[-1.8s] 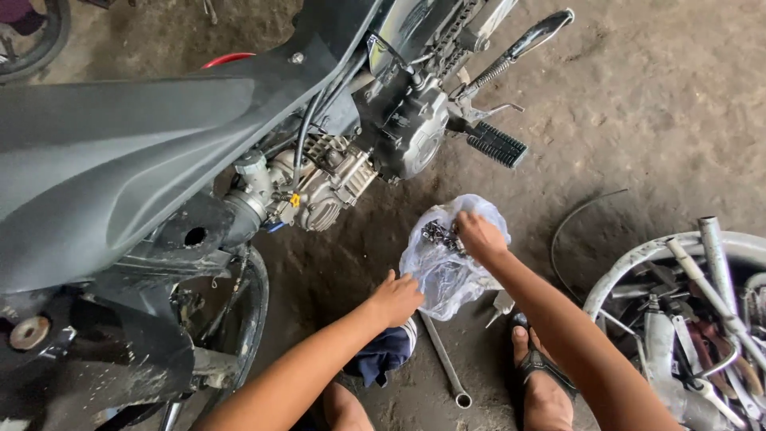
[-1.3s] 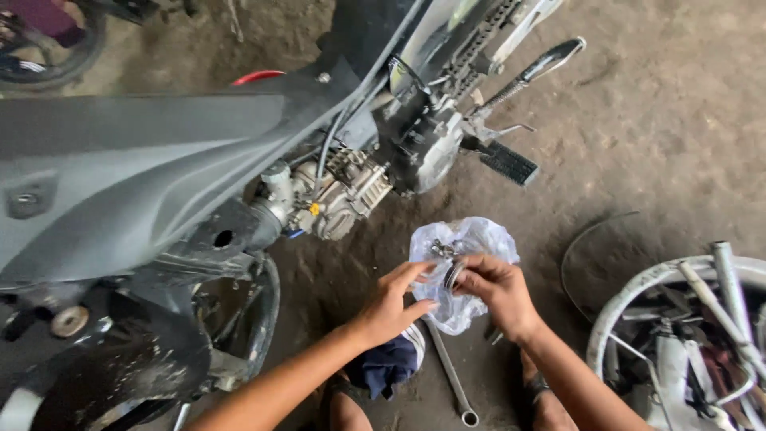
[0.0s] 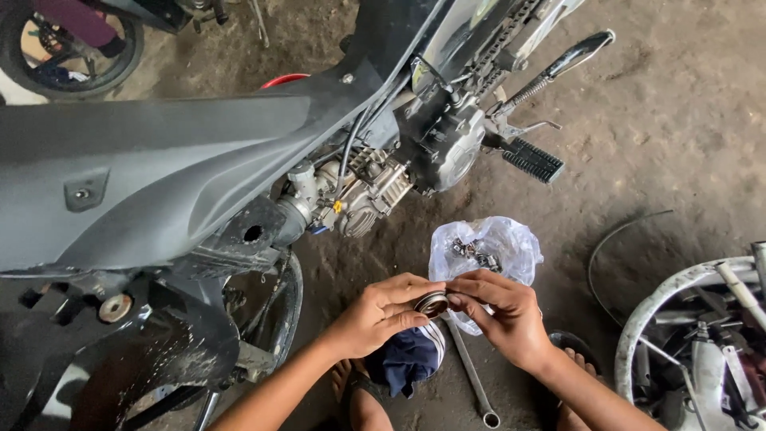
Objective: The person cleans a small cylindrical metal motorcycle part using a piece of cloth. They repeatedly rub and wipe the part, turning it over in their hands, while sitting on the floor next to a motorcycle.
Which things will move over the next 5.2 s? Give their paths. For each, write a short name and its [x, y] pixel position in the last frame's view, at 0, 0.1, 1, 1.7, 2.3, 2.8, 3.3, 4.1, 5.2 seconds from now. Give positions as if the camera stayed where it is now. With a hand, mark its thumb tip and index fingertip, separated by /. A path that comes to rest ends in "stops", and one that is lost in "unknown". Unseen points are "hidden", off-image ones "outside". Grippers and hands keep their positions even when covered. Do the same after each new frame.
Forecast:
round metal cap: [432, 304] [433, 303] [428, 299] [433, 304] [415, 290] [420, 293] [425, 294] [416, 299] [412, 310]
flattened silver tube with nozzle: [537, 314] [537, 314] [537, 314] [537, 314] [537, 314] [537, 314] [515, 313] [492, 311] [479, 337]
left hand: [426, 320]/[443, 285] [425, 319]/[442, 284] [424, 321]/[432, 280] [429, 326]/[437, 285] [415, 315]/[409, 272] [428, 323]/[417, 276] [437, 323]/[423, 273] [447, 304]/[449, 287] [446, 304]/[448, 302]
right hand: [454, 301]/[447, 287] [454, 303]/[448, 287] [467, 291]/[462, 295] [454, 301]/[448, 287] [459, 297]/[453, 303] [442, 298]/[433, 301] [471, 276]/[462, 278] [489, 311]/[486, 310] [465, 323]/[460, 330]

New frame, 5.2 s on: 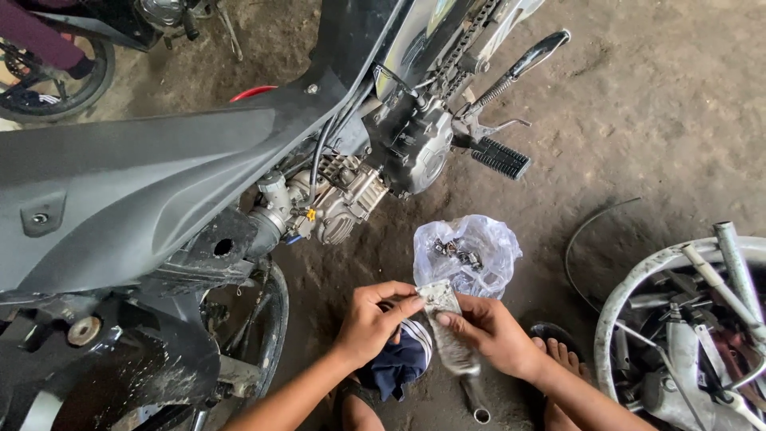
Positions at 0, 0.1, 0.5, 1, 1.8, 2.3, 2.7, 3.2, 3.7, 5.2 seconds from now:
round metal cap: [388, 310] [388, 311] [392, 312] [394, 313] hidden hidden hidden hidden [395, 331] hidden
flattened silver tube with nozzle: [450, 332] [453, 332] [454, 334] [449, 344] [447, 339] [443, 333] [460, 338] [447, 337] [448, 311] [459, 325]
left hand: [420, 302]/[423, 300] [424, 303]/[426, 300] [430, 305]/[429, 297] [430, 303]/[430, 299] [423, 299]/[426, 292] [429, 300]/[431, 292] [426, 295]/[433, 272] [421, 314]/[433, 317] [416, 293]/[422, 312] [420, 326]/[403, 343]
right hand: [440, 319]/[436, 327] [442, 316]/[442, 327] [443, 318]/[437, 323] [447, 325]/[460, 333] [443, 321]/[469, 341] [443, 326]/[437, 299] [443, 313]/[448, 330] [450, 325]/[428, 318] [451, 311]/[451, 313] [442, 339]/[443, 345]

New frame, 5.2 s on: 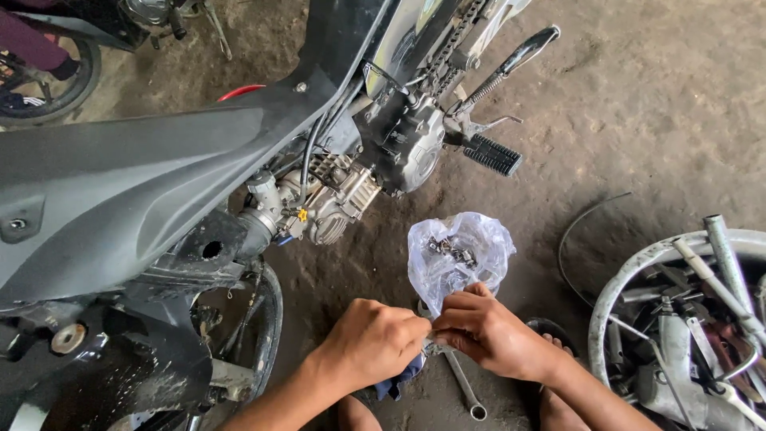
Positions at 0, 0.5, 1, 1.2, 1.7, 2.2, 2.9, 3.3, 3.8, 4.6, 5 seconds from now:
flattened silver tube with nozzle: [452, 323] [455, 316] [464, 305] [468, 304] [450, 317] [452, 310] [460, 305] [458, 309] [456, 309] [465, 314] [459, 309]
left hand: [414, 325]/[397, 343] [418, 325]/[402, 340] [420, 323]/[414, 330] [420, 321]/[406, 332] [422, 326]/[422, 331] [417, 325]/[402, 337] [417, 322]/[418, 325] [415, 323]/[410, 324] [422, 325]/[418, 327] [425, 353]/[421, 349] [425, 346]/[416, 345]
right hand: [436, 338]/[436, 343] [429, 331]/[447, 336] [431, 325]/[446, 331] [431, 322]/[451, 333] [429, 339]/[432, 338] [423, 335]/[435, 334] [430, 330]/[432, 325] [428, 331]/[435, 329] [432, 336]/[437, 332] [443, 348]/[434, 339] [432, 343]/[429, 340]

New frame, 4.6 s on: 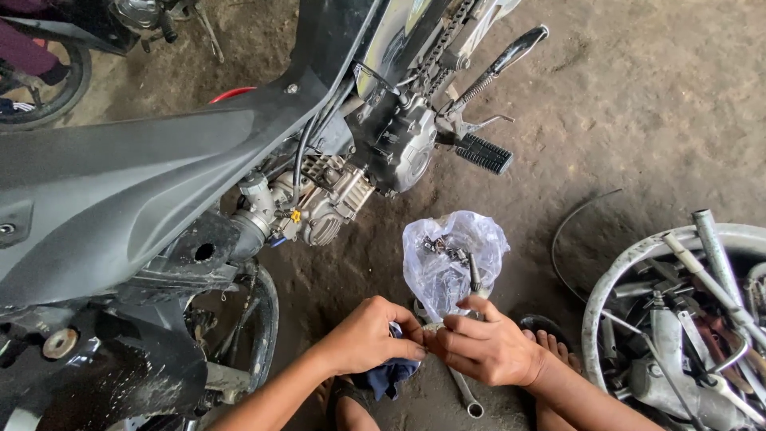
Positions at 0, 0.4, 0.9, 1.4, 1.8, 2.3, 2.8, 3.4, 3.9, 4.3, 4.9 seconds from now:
flattened silver tube with nozzle: [462, 314] [456, 309] [458, 307] [476, 299] [472, 301] [470, 301] [463, 305] [453, 311] [455, 317] [444, 336] [440, 349]
left hand: [423, 354]/[418, 350] [423, 347]/[414, 346] [426, 327]/[413, 332] [428, 329]/[429, 316] [418, 327]/[411, 341] [414, 326]/[414, 339] [413, 329]/[409, 331] [421, 319]/[415, 319] [426, 329]/[424, 328] [424, 335]/[424, 334] [424, 338]/[425, 338]
right hand: [441, 348]/[432, 340] [429, 344]/[427, 341] [431, 333]/[429, 328] [438, 323]/[438, 318] [434, 319]/[456, 332] [439, 315]/[457, 336] [428, 326]/[442, 333] [433, 334]/[433, 327] [430, 335]/[430, 333] [433, 339]/[430, 342] [431, 341]/[429, 345]

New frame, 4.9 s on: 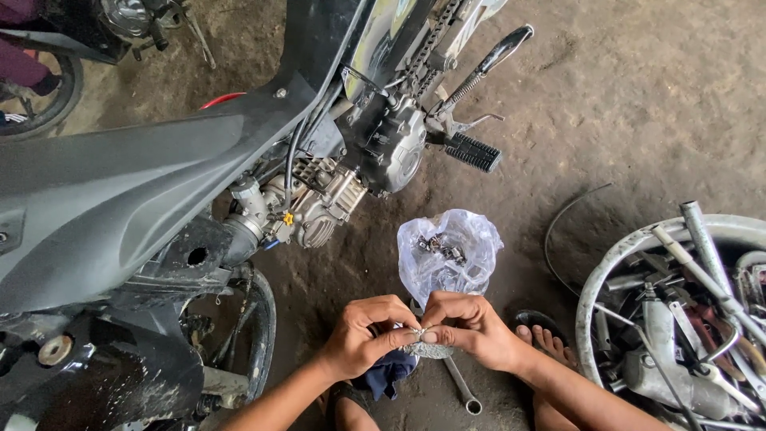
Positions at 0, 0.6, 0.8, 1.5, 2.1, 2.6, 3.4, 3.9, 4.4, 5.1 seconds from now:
left hand: [416, 334]/[417, 333] [418, 322]/[418, 319] [415, 324]/[413, 324] [408, 327]/[402, 346] [412, 332]/[414, 331] [406, 328]/[398, 341] [411, 319]/[408, 325] [413, 334]/[410, 337] [412, 333]/[412, 332] [395, 297]/[385, 315]

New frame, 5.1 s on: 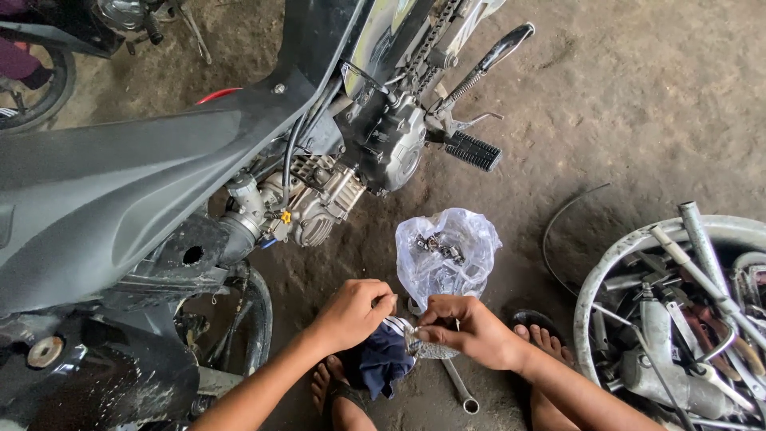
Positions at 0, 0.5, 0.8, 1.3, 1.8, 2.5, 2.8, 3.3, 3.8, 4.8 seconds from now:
flattened silver tube with nozzle: [434, 342] [437, 344] [440, 346] [437, 344] [440, 336] [437, 337] [439, 331] [434, 330] [424, 336] [430, 327]
navy cloth with white stripes: [383, 359] [383, 359] [383, 359] [383, 359] [383, 359] [383, 359] [383, 359] [383, 359] [389, 379] [387, 376]
left hand: [394, 297]/[383, 315] [411, 327]/[416, 321] [410, 327]/[404, 334] [407, 323]/[400, 330] [409, 329]/[408, 331] [412, 326]/[409, 325] [412, 323]/[407, 326] [399, 305]/[400, 323] [389, 371]/[383, 367] [413, 333]/[403, 345]

